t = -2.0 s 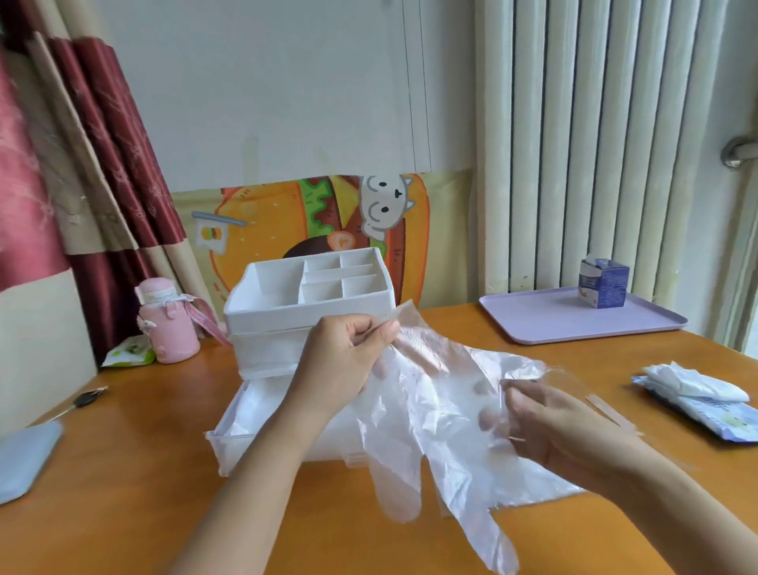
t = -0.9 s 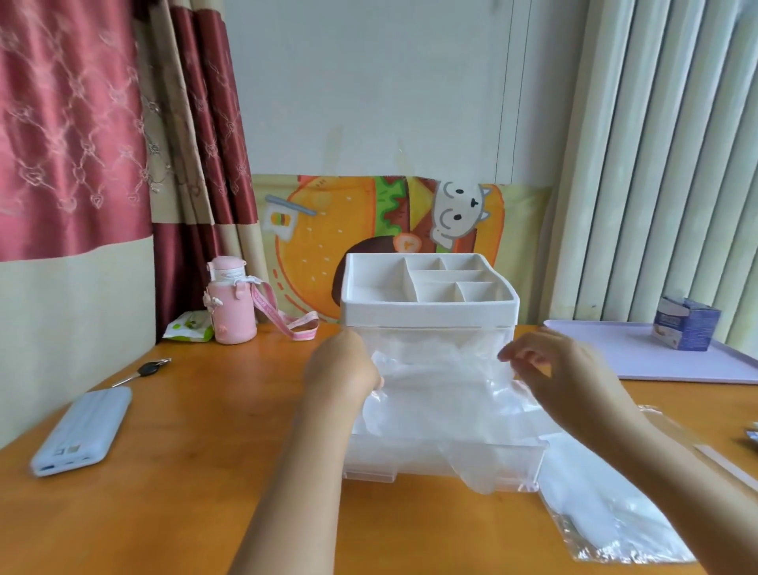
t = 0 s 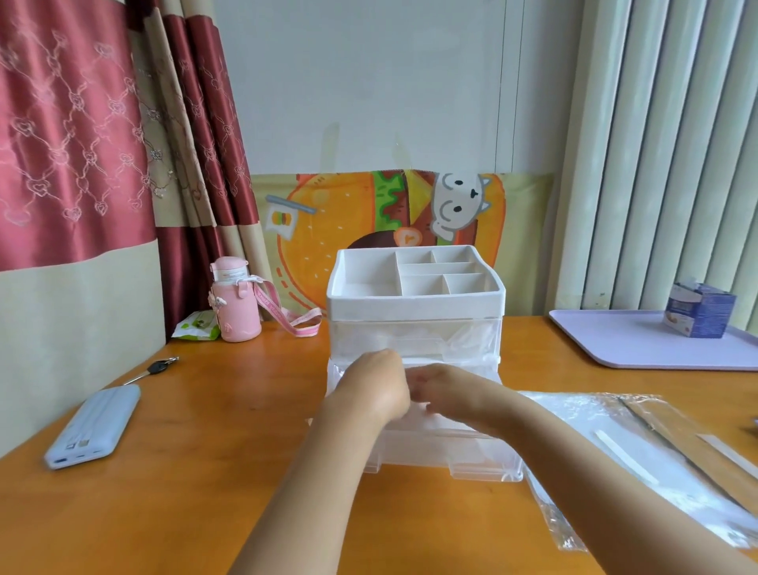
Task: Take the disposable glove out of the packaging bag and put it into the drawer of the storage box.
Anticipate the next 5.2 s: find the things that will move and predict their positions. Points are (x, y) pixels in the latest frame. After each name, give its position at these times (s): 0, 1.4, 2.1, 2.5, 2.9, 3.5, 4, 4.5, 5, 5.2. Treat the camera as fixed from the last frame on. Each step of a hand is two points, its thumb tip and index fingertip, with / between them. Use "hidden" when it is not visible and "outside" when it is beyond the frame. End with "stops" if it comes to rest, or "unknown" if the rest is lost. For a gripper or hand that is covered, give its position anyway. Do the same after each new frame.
clear disposable plastic glove: (426, 417) (450, 409) hidden hidden hidden hidden hidden hidden hidden hidden
clear disposable plastic glove: hidden hidden hidden hidden hidden (728, 419) (757, 471) (701, 448) (468, 376) (435, 390)
left hand: (393, 395)/(392, 384) (448, 368)/(408, 381) (671, 477)/(630, 424) (651, 487)/(595, 432) (643, 485)/(594, 432) (656, 488)/(589, 432) (757, 414)/(651, 340) (680, 345)/(659, 357) (400, 313)/(392, 338) (371, 329)/(361, 355)
right hand: (413, 396)/(386, 384) (539, 324)/(590, 362) (725, 450)/(689, 433) (685, 442)/(662, 436) (665, 441)/(660, 442) outside outside/(714, 360) outside/(654, 375) (550, 356)/(552, 377) (491, 330)/(491, 358)

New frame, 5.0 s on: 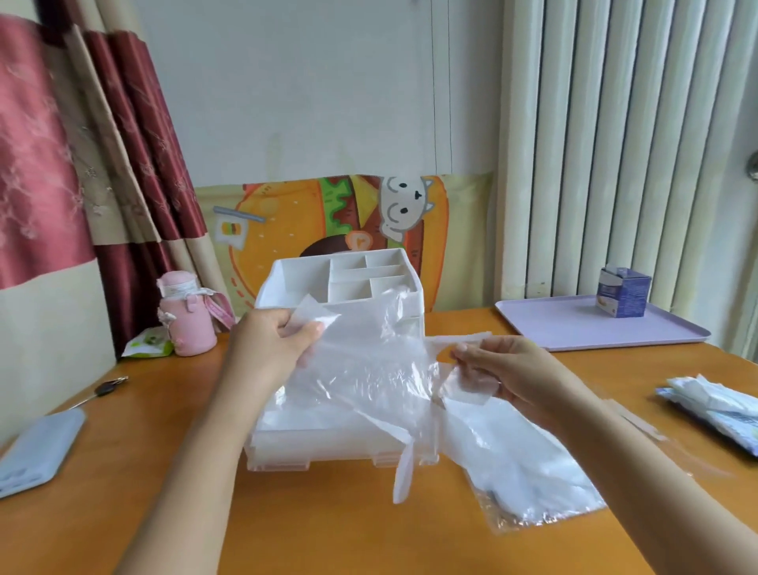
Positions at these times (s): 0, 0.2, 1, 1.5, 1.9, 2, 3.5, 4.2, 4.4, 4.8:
clear disposable plastic glove: (379, 373) (355, 388) (333, 401) (324, 411) (342, 419) (343, 419) (370, 401) hidden hidden hidden
left hand: (318, 319)/(312, 344) (297, 336)/(288, 361) (298, 380)/(279, 385) (271, 358)/(267, 362) (308, 399)/(316, 404) (310, 402)/(314, 400) (375, 346)/(357, 357) (557, 444)/(527, 410) (582, 458)/(513, 408) (579, 472)/(522, 418)
right hand: (451, 349)/(453, 367) (401, 329)/(408, 354) (352, 360)/(308, 367) (329, 429)/(311, 387) (324, 411)/(309, 386) (335, 407)/(318, 373) (397, 366)/(411, 376) (583, 428)/(595, 438) (607, 431)/(581, 435) (572, 418)/(545, 415)

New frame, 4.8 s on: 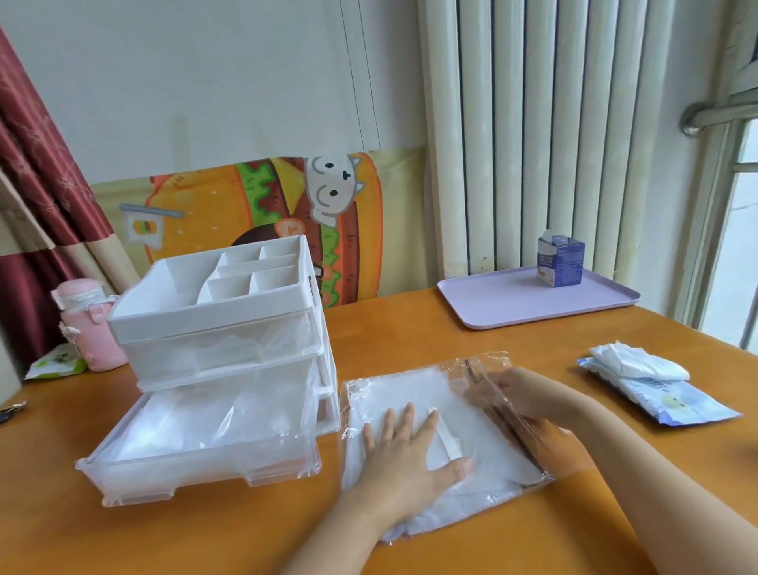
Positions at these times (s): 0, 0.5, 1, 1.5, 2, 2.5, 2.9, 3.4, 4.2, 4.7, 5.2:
clear disposable plastic glove: hidden hidden (506, 329) (407, 385) (253, 405) (179, 404) (204, 424) (186, 429) (207, 425) (201, 421) (191, 421)
left hand: (473, 462)/(436, 404) (466, 452)/(427, 399) (472, 443)/(426, 402) (413, 319)/(409, 324) (235, 286)/(246, 286) (158, 330)/(151, 360) (175, 377)/(158, 385) (157, 388)/(140, 383) (221, 427)/(220, 420) (235, 444)/(228, 424) (224, 428)/(209, 399)
right hand: (487, 399)/(463, 398) (464, 381)/(463, 388) (496, 262)/(504, 254) (400, 308)/(416, 286) (344, 379)/(352, 385) (273, 342)/(284, 357) (289, 353)/(312, 360) (222, 420)/(201, 398) (230, 438)/(221, 398) (233, 432)/(258, 416) (214, 435)/(246, 401)

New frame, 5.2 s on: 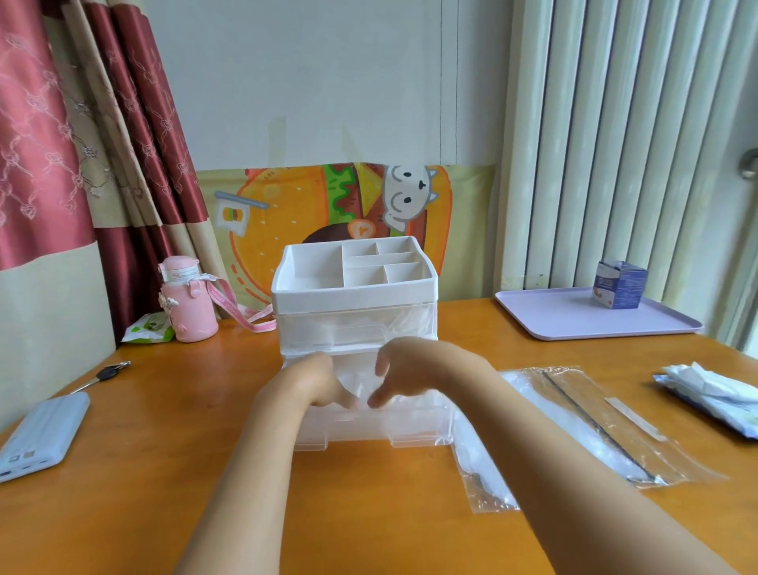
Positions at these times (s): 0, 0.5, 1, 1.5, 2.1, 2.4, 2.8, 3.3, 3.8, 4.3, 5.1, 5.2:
clear disposable plastic glove: hidden hidden hidden hidden (717, 349) outside (689, 403) (632, 346) (397, 353) (333, 386) (348, 393) (351, 390)
left hand: (357, 399)/(332, 374) (545, 363)/(524, 393) (549, 440)/(512, 402) (566, 439)/(509, 398) (586, 404)/(519, 381) (586, 366)/(551, 344) (575, 362)/(551, 368) (495, 294)/(464, 309) (322, 330)/(300, 348) (313, 359)/(288, 361) (345, 371)/(347, 375) (345, 380)/(343, 385)
right hand: (369, 400)/(381, 377) (559, 326)/(590, 356) (628, 418)/(604, 408) (579, 425)/(583, 426) (667, 326)/(627, 335) (675, 347)/(621, 346) (633, 327)/(592, 349) (577, 374)/(582, 386) (451, 319)/(466, 337) (378, 375)/(353, 368) (339, 407)/(331, 363) (345, 411)/(343, 360)

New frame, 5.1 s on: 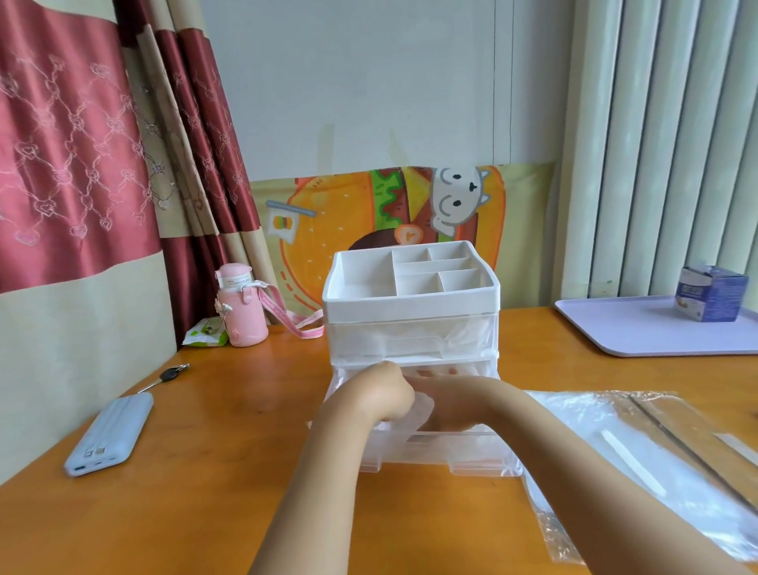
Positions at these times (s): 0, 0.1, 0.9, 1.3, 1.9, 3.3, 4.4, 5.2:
clear disposable plastic glove: (409, 415) (412, 411) (432, 404) (432, 404) hidden hidden hidden hidden
clear disposable plastic glove: hidden hidden hidden hidden hidden outside (510, 381) (413, 395)
left hand: (397, 385)/(399, 388) (397, 395)/(395, 399) (404, 415)/(372, 396) (586, 360)/(538, 406) (631, 464)/(566, 421) (690, 383)/(664, 384) (451, 298)/(452, 312) (364, 348)/(345, 371)
right hand: (392, 424)/(382, 375) (398, 428)/(393, 372) (450, 370)/(451, 380) (615, 365)/(650, 400) (699, 462)/(692, 456) outside (599, 358)/(583, 375) (444, 360)/(415, 365)

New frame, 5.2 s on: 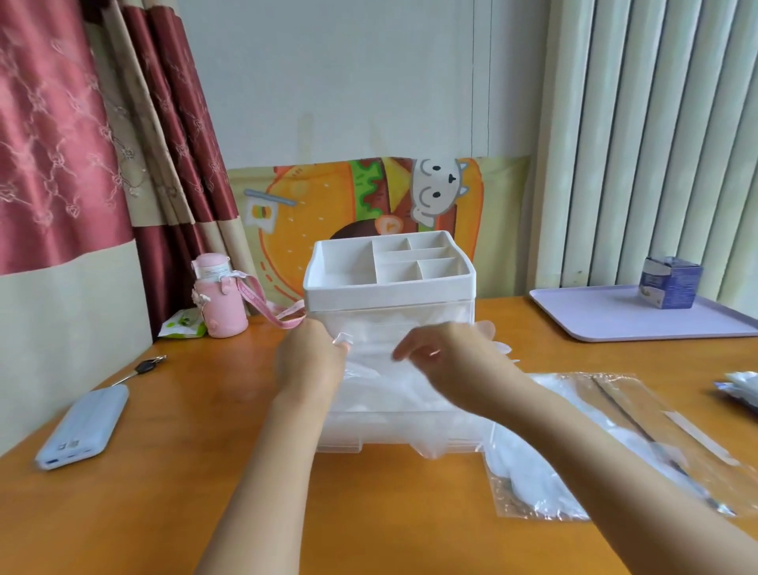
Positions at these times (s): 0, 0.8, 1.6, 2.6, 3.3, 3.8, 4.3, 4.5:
clear disposable plastic glove: (391, 379) (386, 396) (393, 386) (411, 381) hidden hidden hidden hidden
clear disposable plastic glove: hidden hidden hidden hidden hidden (704, 400) (748, 424) outside
left hand: (343, 336)/(324, 357) (390, 368)/(371, 390) (396, 394)/(368, 379) (596, 372)/(552, 401) (607, 455)/(559, 407) (607, 452)/(558, 409) (675, 382)/(615, 356) (699, 404)/(720, 412)
right hand: (420, 345)/(392, 350) (366, 418)/(392, 392) (407, 373)/(408, 371) (638, 358)/(673, 390) (667, 443)/(670, 450) (730, 357)/(744, 360) outside outside/(742, 354)

